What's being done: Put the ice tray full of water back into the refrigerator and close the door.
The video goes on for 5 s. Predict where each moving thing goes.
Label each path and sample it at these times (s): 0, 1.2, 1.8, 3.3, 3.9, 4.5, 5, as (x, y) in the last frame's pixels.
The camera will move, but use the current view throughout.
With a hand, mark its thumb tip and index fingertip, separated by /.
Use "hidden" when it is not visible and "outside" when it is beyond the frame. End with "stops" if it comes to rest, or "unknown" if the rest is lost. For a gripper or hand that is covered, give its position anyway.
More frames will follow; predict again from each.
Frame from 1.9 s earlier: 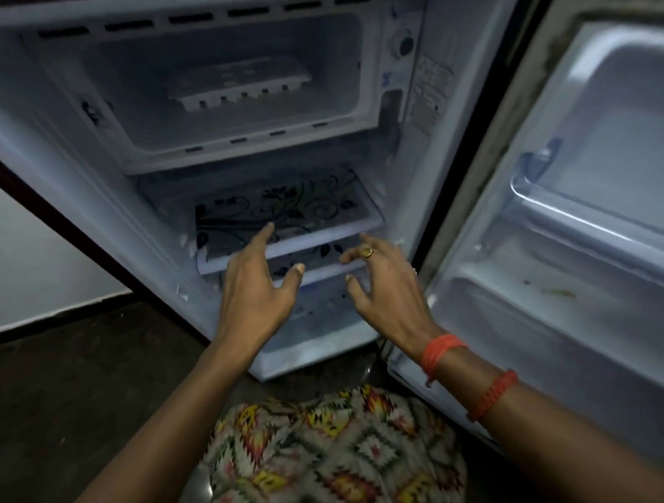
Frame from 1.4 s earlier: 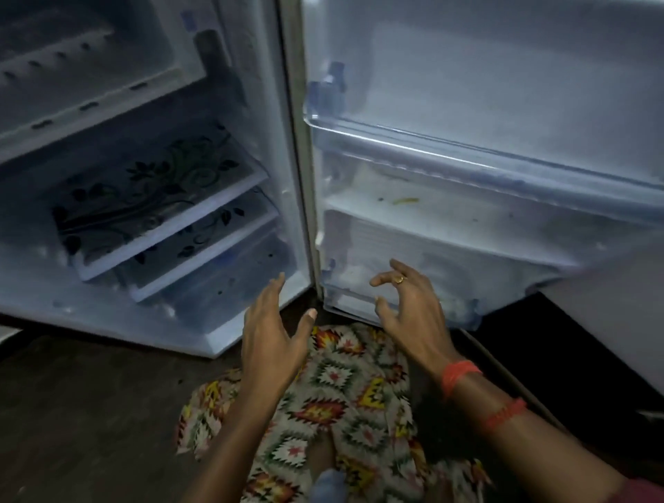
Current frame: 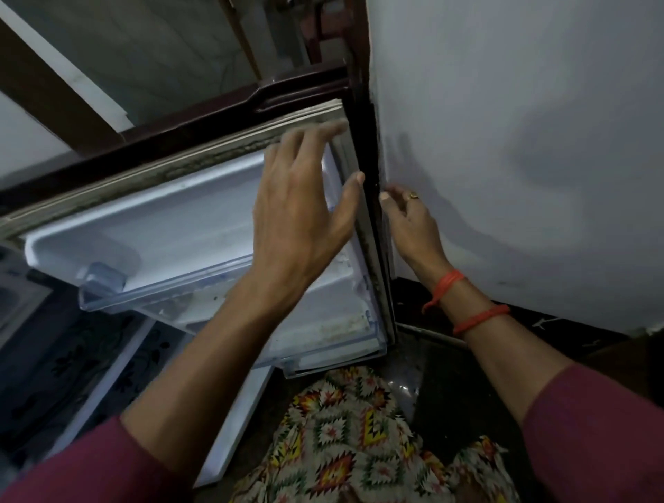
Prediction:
maroon refrigerator door: (244, 244) (259, 279) (232, 328) (98, 395) (74, 378) (88, 352) (78, 355)
left hand: (357, 177)/(337, 130) (321, 100)/(318, 107) (266, 235)/(284, 224) outside outside outside outside
right hand: (383, 195)/(384, 186) (397, 186)/(374, 185) (366, 266)/(351, 264) outside outside outside outside

